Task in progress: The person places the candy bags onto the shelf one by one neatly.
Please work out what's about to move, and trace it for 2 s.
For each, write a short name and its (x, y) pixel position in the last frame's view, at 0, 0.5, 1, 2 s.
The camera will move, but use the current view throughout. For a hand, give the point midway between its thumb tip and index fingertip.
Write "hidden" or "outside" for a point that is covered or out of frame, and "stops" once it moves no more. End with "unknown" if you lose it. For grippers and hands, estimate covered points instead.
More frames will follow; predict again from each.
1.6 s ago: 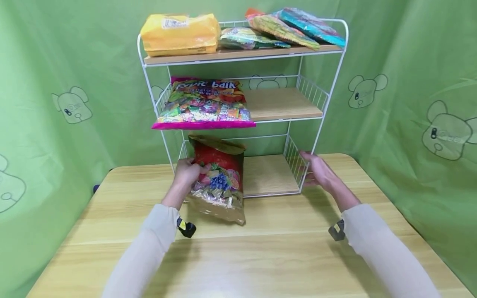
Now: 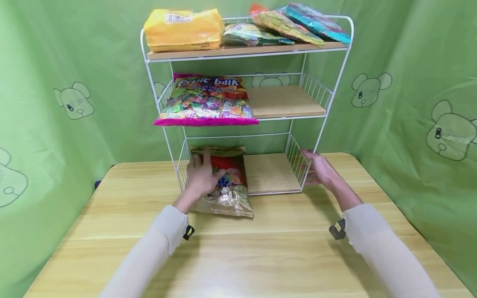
left hand: (228, 159) (247, 185) (246, 183) (244, 175)

